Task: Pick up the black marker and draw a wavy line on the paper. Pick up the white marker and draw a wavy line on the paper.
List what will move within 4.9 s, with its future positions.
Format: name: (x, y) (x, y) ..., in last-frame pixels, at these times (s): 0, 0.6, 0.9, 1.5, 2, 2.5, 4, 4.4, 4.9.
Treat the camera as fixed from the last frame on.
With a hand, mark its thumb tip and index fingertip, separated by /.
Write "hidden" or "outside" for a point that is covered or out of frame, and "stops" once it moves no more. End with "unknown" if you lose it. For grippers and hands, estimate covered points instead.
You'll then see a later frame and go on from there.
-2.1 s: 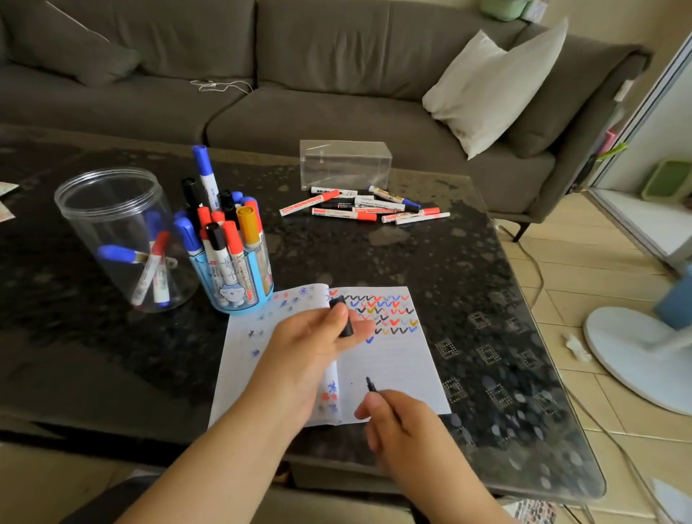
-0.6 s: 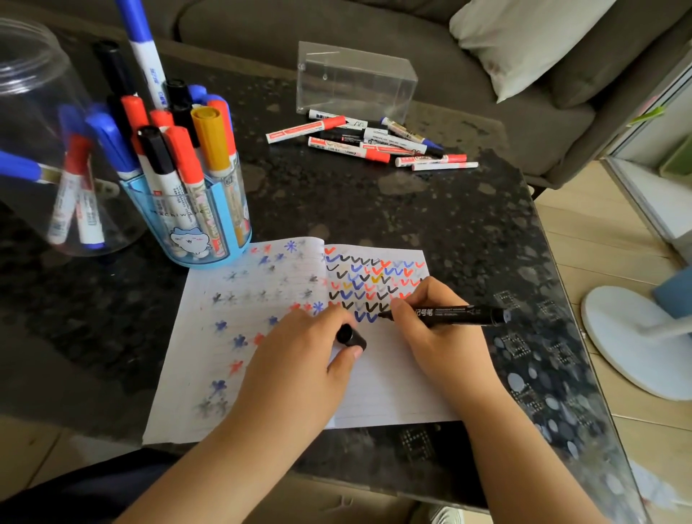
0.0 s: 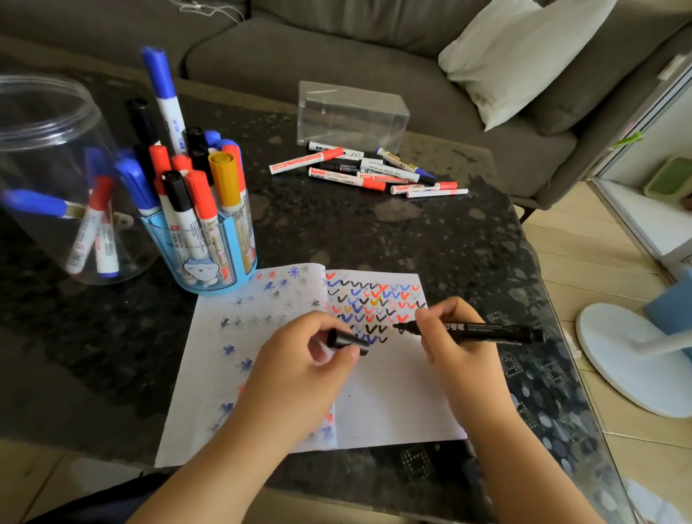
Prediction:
black marker: (474, 332) (466, 323) (458, 304) (421, 305) (199, 307) outside (85, 207) stops
white whiteboard marker with black ends: (389, 171) (389, 171) (389, 171) (389, 171) (389, 171) (389, 171) (396, 169) (401, 168) (459, 384)
black marker cap: (347, 341) (357, 328) (362, 348) (335, 349) (127, 319) outside hidden hidden (47, 121)
black whiteboard marker cap: hidden hidden hidden hidden hidden hidden hidden (434, 175) (432, 283)
left hand: (351, 335)/(353, 329) (365, 338)/(384, 325) (378, 343)/(387, 355) (352, 343)/(368, 337) (101, 308)/(81, 344) outside (372, 220)/(377, 206) (374, 211)/(379, 198) (407, 266)/(426, 281)
right hand: (416, 310)/(427, 331) (415, 301)/(429, 338) (427, 262)/(415, 318) (382, 279)/(406, 325) (134, 362)/(113, 314) outside (421, 180)/(426, 158) (423, 173)/(426, 170) (434, 310)/(386, 334)

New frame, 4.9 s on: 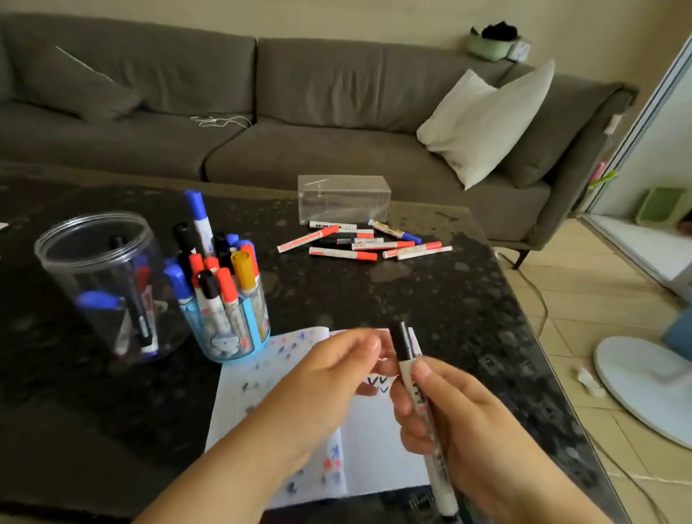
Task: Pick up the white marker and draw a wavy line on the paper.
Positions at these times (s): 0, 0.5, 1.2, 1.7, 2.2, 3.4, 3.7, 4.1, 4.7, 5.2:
white whiteboard marker with black ends: (426, 421) (397, 468) (450, 420) (454, 374) (457, 388) (462, 363) (449, 355) (430, 335) (332, 369) (96, 209)
black whiteboard marker cap: (402, 341) (370, 374) (337, 372) (362, 417) (365, 421) (350, 366) (357, 372) (354, 372) (287, 370) (105, 168)
left hand: (381, 330)/(402, 340) (370, 366)/(396, 380) (348, 372)/(350, 375) (370, 408)/(373, 390) (376, 404)/(375, 386) (337, 378)/(353, 359) (346, 380)/(358, 369) (340, 370)/(357, 385) (278, 368)/(285, 354) (13, 330)/(18, 303)
right hand: (404, 363)/(372, 387) (368, 394)/(357, 437) (421, 384)/(406, 372) (403, 366)/(397, 378) (400, 377)/(421, 398) (403, 347)/(411, 372) (377, 345)/(396, 374) (362, 335)/(383, 366) (305, 383)/(294, 348) (48, 192)/(41, 142)

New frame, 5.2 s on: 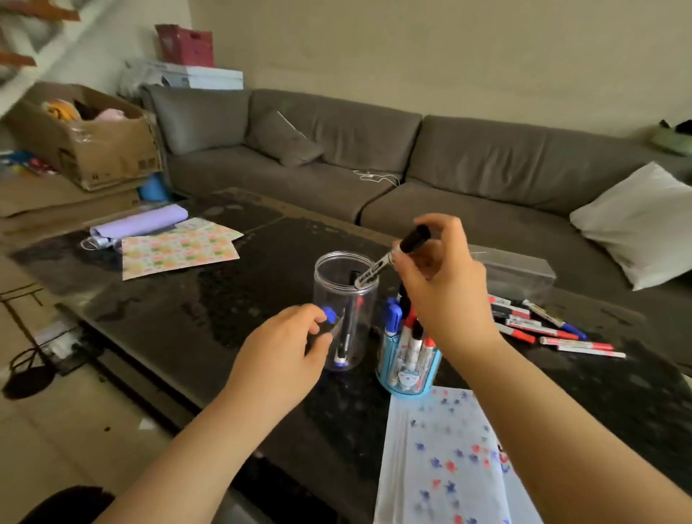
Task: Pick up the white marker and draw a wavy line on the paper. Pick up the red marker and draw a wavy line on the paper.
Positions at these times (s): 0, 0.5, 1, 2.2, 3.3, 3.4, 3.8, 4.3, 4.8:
white whiteboard marker with black ends: (387, 259) (344, 317) (337, 333) stops
red marker with white barrel: (506, 331) (506, 331) (506, 331) (566, 360) (574, 502) (572, 508) outside outside (686, 515)
black whiteboard marker cap: (414, 239) (357, 279) (348, 310) stops
red marker cap: (523, 336) (523, 336) (523, 336) (575, 344) (547, 459) (542, 467) (578, 446) (499, 401) (535, 465)
left hand: (332, 326)/(331, 309) (336, 323)/(334, 307) (485, 386)/(488, 375) (518, 374)/(522, 358) (552, 433)/(571, 457) (540, 432)/(559, 458) (577, 449)/(608, 484) (513, 400)/(513, 410) (558, 479)/(551, 468)
right hand: (395, 252)/(412, 226) (356, 276)/(354, 262) (528, 365)/(521, 352) (558, 352)/(557, 345) (545, 478)/(537, 500) (537, 482)/(547, 513) (595, 453)/(580, 485) (588, 507)/(576, 474) (631, 468)/(613, 490)

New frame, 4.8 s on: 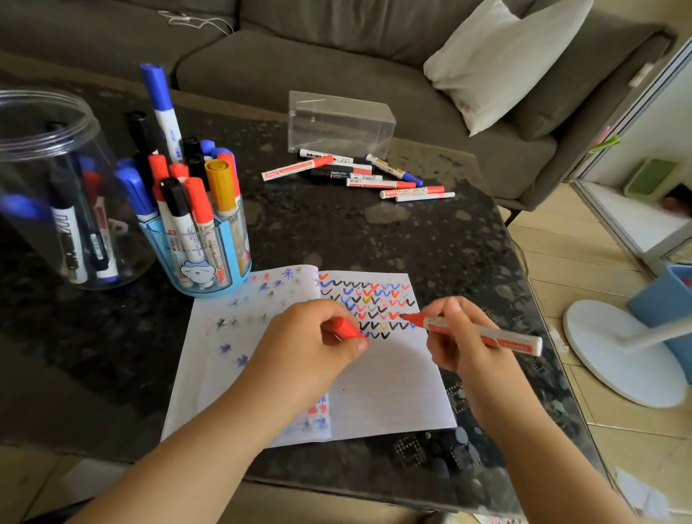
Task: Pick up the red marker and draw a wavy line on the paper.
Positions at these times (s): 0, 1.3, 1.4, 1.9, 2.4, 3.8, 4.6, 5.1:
red marker with white barrel: (474, 333) (458, 333) (459, 334) (485, 328) (477, 312) (154, 256) (51, 182) (52, 187)
red marker cap: (346, 328) (357, 355) (358, 354) (351, 309) (361, 315) (145, 198) (47, 146) (48, 142)
left hand: (369, 335)/(363, 326) (384, 340)/(374, 329) (386, 341)/(376, 330) (351, 303)/(362, 297) (359, 313)/(376, 306) (89, 206)/(108, 199) (14, 203)/outside (210, 247)/(220, 236)
right hand: (435, 301)/(421, 326) (416, 318)/(436, 340) (418, 316)/(437, 339) (439, 294)/(444, 331) (430, 287)/(444, 321) (110, 244)/(79, 211) (11, 99)/(24, 99) (322, 259)/(324, 272)

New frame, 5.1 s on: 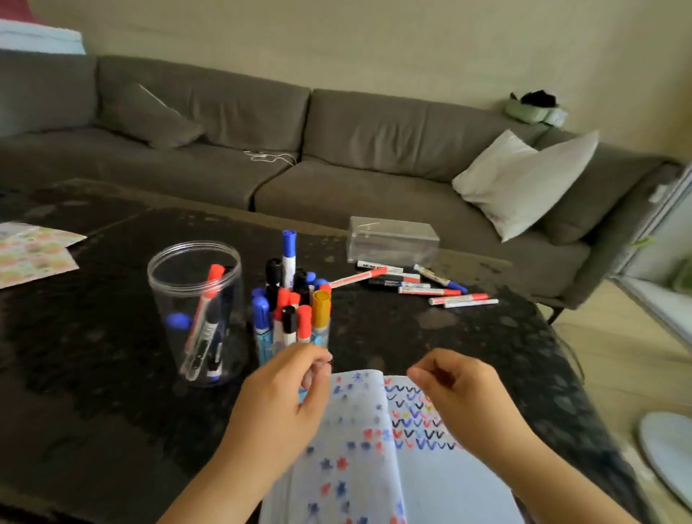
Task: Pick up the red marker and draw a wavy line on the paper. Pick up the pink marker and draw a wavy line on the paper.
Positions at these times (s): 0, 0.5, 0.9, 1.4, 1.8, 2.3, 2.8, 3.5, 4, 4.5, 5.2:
slim pale pink marker: (471, 304) (471, 304) (468, 305) (464, 341) (491, 417) (501, 494) (458, 479) (555, 448) (537, 449) (531, 449) (564, 441)
small translucent white pen cap: hidden hidden hidden hidden (531, 390) (474, 424) (383, 387) (434, 464) (449, 485) (449, 488) (449, 449)
left hand: (331, 365)/(334, 355) (447, 333)/(453, 335) (440, 324)/(447, 320) (440, 333)/(447, 328) (479, 424)/(477, 428) (480, 414)/(498, 417) (386, 370)/(403, 383) (442, 457)/(443, 456) (457, 498)/(447, 497) (454, 499)/(443, 498) (449, 443)/(453, 456)
right hand: (403, 372)/(408, 385) (487, 329)/(494, 346) (483, 305)/(474, 291) (471, 341)/(468, 338) (488, 408)/(483, 414) (469, 436)/(468, 464) (451, 468)/(441, 475) (513, 414)/(492, 438) (486, 426)/(512, 456) (481, 431)/(510, 459) (515, 409)/(530, 439)

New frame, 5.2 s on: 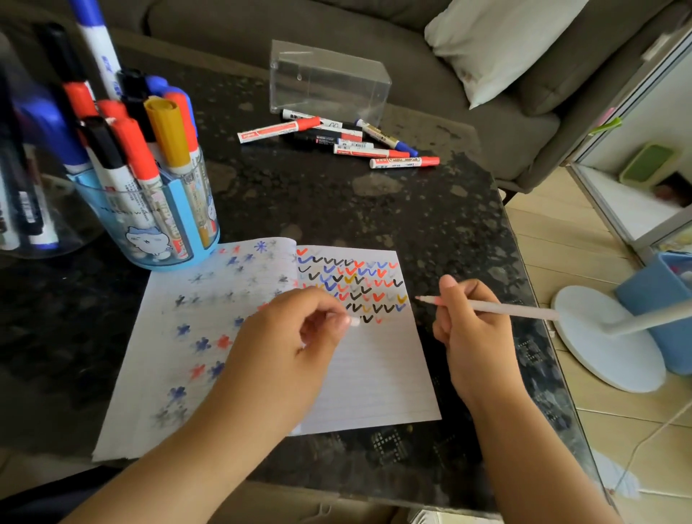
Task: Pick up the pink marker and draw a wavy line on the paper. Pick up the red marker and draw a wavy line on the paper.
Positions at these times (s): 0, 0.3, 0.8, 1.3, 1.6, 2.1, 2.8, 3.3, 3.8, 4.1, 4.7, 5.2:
slim pale pink marker: (489, 308) (476, 306) (450, 296) (383, 265) (325, 244) (73, 195) outside stops
red marker with printed white barrel: (404, 162) (404, 162) (404, 162) (404, 162) (404, 162) (404, 162) (404, 162) (404, 162) (404, 162) (405, 163) (451, 220) (391, 425)
small translucent white pen cap: (349, 321) (343, 299) (316, 297) (239, 274) (172, 234) outside hidden hidden hidden hidden hidden outside
left hand: (351, 313)/(352, 328) (334, 300)/(350, 294) (314, 291)/(328, 288) (253, 266)/(269, 272) (198, 233)/(209, 238) outside outside (221, 226)/(234, 216) (378, 182)/(382, 164) (387, 176)/(386, 161) (382, 205)/(390, 198) (382, 340)/(416, 351)
right hand: (442, 276)/(453, 307) (417, 281)/(422, 310) (367, 271)/(383, 314) (268, 242)/(297, 289) (230, 245)/(219, 294) outside outside (313, 192)/(311, 174) (435, 185)/(441, 161) (425, 160)/(424, 151) (442, 203)/(438, 197) (387, 348)/(361, 386)

